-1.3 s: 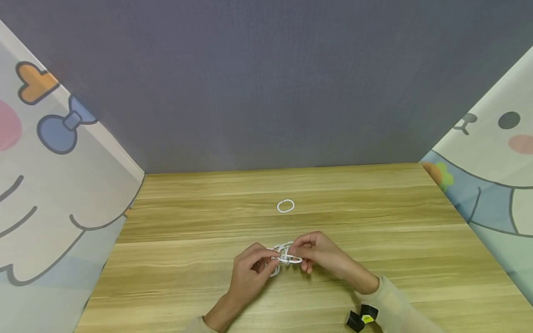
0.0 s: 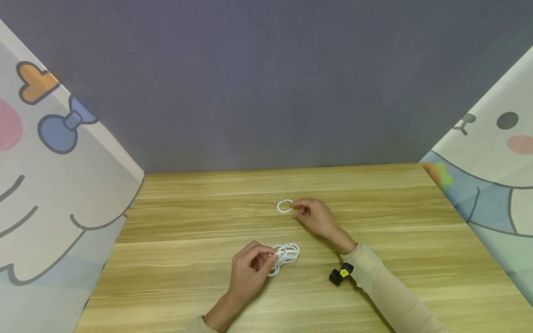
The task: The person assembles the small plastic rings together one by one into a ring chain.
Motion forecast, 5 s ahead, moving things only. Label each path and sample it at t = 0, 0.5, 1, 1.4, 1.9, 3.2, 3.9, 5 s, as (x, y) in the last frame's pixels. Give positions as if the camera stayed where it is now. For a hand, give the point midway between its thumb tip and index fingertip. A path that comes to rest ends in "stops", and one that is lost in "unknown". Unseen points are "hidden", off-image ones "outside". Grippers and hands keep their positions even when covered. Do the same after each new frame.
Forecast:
white plastic ring: (286, 206) (294, 215) (295, 219) (296, 222) (289, 234) (295, 245) (303, 247) (319, 243)
left hand: (275, 262) (275, 261) (275, 260) (275, 260) (275, 260) (274, 260) (275, 260) (264, 264)
right hand: (292, 214) (298, 224) (302, 220) (303, 220) (295, 234) (297, 243) (305, 243) (324, 238)

